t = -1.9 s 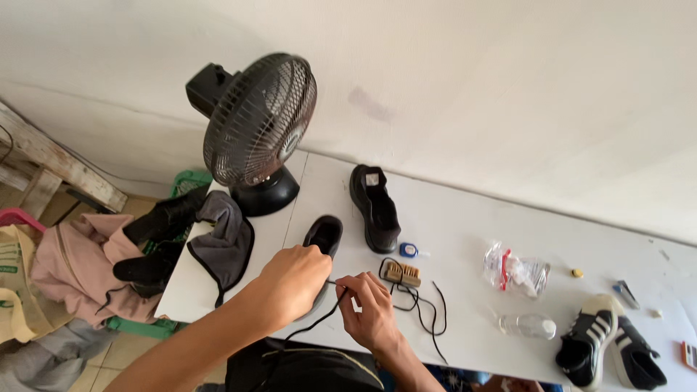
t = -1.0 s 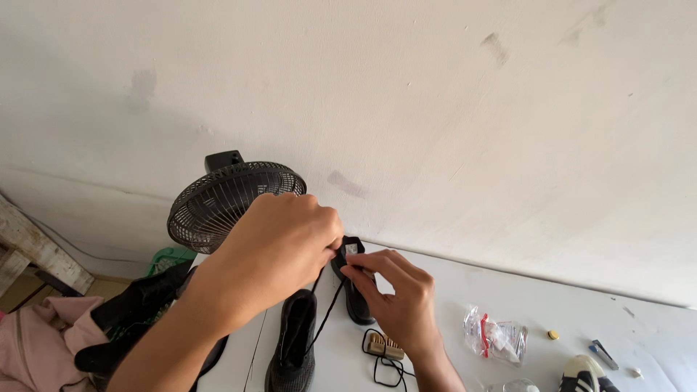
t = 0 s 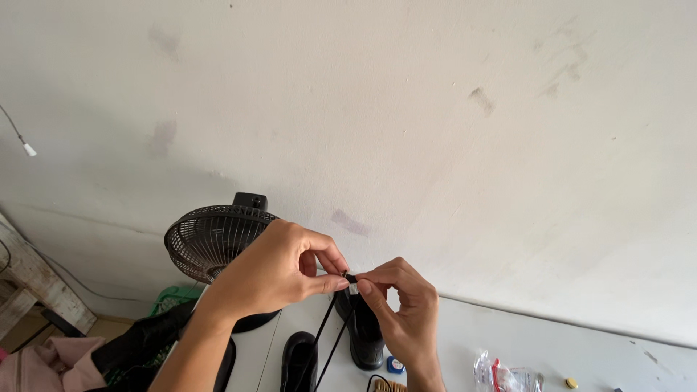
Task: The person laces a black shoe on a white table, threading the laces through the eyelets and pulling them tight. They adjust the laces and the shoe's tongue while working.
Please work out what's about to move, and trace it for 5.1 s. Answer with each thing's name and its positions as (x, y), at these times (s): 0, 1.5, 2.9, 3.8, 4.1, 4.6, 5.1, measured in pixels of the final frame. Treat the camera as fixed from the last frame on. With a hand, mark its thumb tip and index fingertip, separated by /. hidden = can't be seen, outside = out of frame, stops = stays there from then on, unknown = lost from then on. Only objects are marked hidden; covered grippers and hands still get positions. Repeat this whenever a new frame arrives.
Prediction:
black knit shoe: (298, 368) (295, 387) (298, 375) (299, 364) (297, 366) (301, 374) (301, 374)
black shoelace: (329, 338) (316, 387) (320, 391) outside outside outside outside
left hand: (350, 288)/(347, 281) outside/(306, 378) outside outside outside outside outside
right hand: (359, 280)/(356, 283) outside outside outside outside outside outside

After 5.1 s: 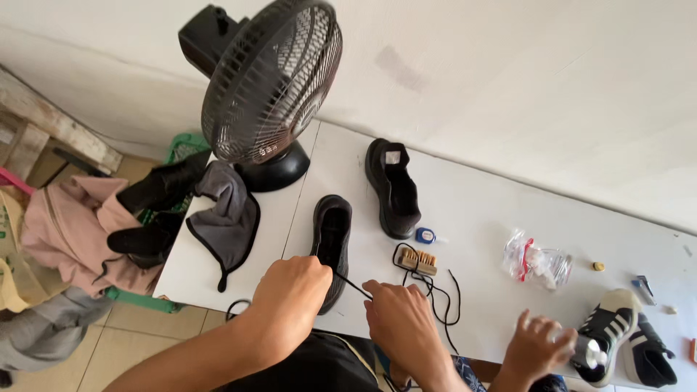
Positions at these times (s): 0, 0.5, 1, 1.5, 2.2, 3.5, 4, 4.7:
black shoelace: (346, 281) (376, 274) (394, 254) (413, 250) (416, 277) (420, 224) (422, 236) (328, 273)
left hand: (282, 299)/(304, 307) (315, 266)/(338, 279) (421, 172)/(425, 158) (440, 189)/(447, 150) (441, 192)/(438, 163) (492, 194)/(490, 170) (504, 212)/(494, 182) (311, 272)/(310, 261)
right hand: (373, 304)/(368, 296) (437, 282)/(405, 272) (444, 195)/(439, 182) (471, 158)/(475, 158) (468, 203)/(470, 197) (489, 170)/(476, 173) (496, 171)/(486, 181) (335, 265)/(335, 265)

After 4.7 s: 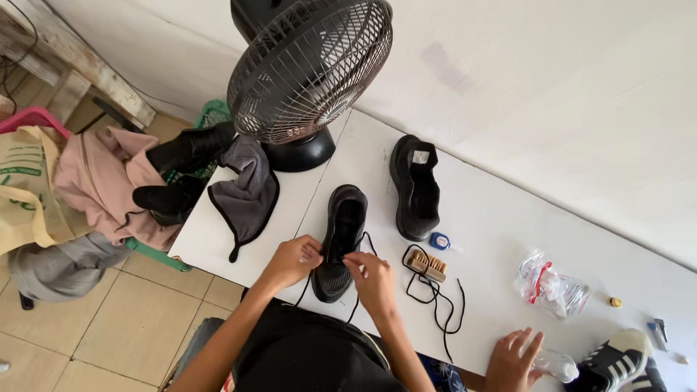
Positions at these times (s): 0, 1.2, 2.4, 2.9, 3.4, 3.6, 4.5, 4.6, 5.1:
black shoelace: (337, 265) (332, 253) (328, 252) (331, 253) (326, 264) (329, 257) (327, 261) stops
left hand: (320, 260)/(321, 250) (329, 253)/(328, 248) (295, 235)/(295, 245) (327, 248)/(324, 244) (318, 271)/(320, 248) (330, 261)/(322, 257) (330, 253)/(321, 257) (329, 256)/(323, 256) (324, 250)/(316, 260)
right hand: (344, 258)/(345, 258) (335, 248)/(336, 248) (349, 277)/(357, 237) (334, 271)/(343, 259) (361, 270)/(355, 243) (355, 267)/(351, 243) (338, 291)/(344, 291) (334, 294)/(348, 290) (339, 290)/(351, 268)

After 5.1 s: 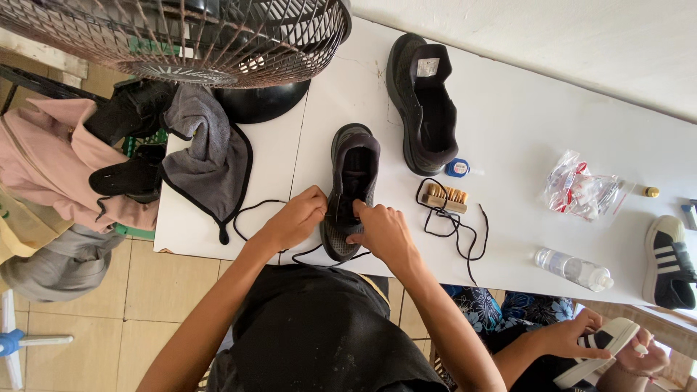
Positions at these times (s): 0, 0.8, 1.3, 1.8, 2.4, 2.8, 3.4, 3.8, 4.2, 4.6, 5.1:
black shoelace: (332, 223) (338, 223) (338, 225) (342, 269) (360, 246) (348, 222) (335, 218) (339, 218) (300, 196) (298, 198) (355, 218)
left hand: (325, 208)/(318, 220) (330, 213)/(326, 216) (334, 214)/(328, 217) (343, 265)/(362, 250) (347, 222)/(340, 227) (323, 207)/(330, 189) (293, 219)/(294, 219) (352, 246)/(350, 231) (357, 223)/(350, 222) (362, 207)/(348, 213) (354, 209)/(348, 215)
right hand: (351, 242)/(359, 215) (356, 231)/(358, 220) (361, 231)/(370, 236) (345, 295)/(349, 298) (370, 270)/(371, 274) (374, 246)/(374, 251) (364, 245)/(368, 253) (358, 235)/(361, 242) (377, 215)/(372, 210) (372, 196)/(372, 197) (356, 226)/(365, 218)

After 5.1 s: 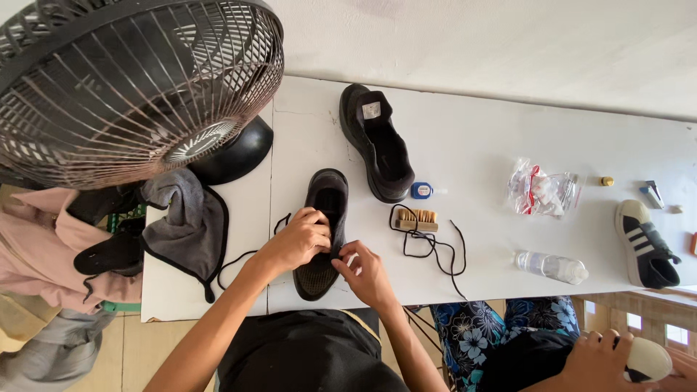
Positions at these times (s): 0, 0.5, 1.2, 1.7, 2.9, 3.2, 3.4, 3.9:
black shoelace: (332, 255) (340, 258) (353, 247) (359, 246) (348, 253) (348, 252) (350, 255) (331, 256)
left hand: (330, 246)/(326, 252) (335, 258)/(329, 254) (332, 256)/(340, 246) (328, 256)/(341, 244) (317, 255)/(318, 255) (321, 250)/(322, 253) (319, 255)/(329, 251) (319, 255)/(307, 259)
right hand: (334, 262)/(342, 253) (343, 259)/(345, 259) (358, 250)/(361, 250) (354, 260)/(365, 239) (351, 249)/(353, 257) (349, 250)/(351, 259) (351, 254)/(353, 263) (348, 254)/(354, 264)

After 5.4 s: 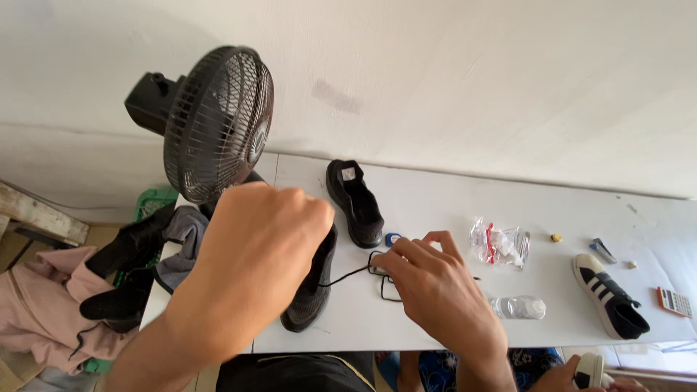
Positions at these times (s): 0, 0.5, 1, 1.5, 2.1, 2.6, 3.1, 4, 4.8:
black knit shoe: (313, 278) (313, 278) (313, 278) (313, 278) (313, 278) (313, 278) (307, 262) (307, 261) (305, 252)
black shoelace: (346, 277) (345, 262) (341, 256) (343, 233) (336, 243) (330, 293) (323, 289) (328, 284) (324, 280)
left hand: (280, 228)/(289, 262) (351, 192)/(362, 162) (347, 180)/(349, 166) (352, 176)/(344, 169) (353, 169)/(344, 162) (271, 241)/(290, 237) (311, 286)/(313, 290) (314, 290)/(314, 286) (304, 280)/(291, 279)
right hand: (407, 265)/(380, 266) (379, 211)/(391, 191) (384, 178)/(393, 162) (387, 177)/(388, 171) (386, 176)/(390, 170) (370, 244)/(363, 243) (314, 295)/(315, 295) (315, 305)/(324, 286) (323, 290)/(331, 282)

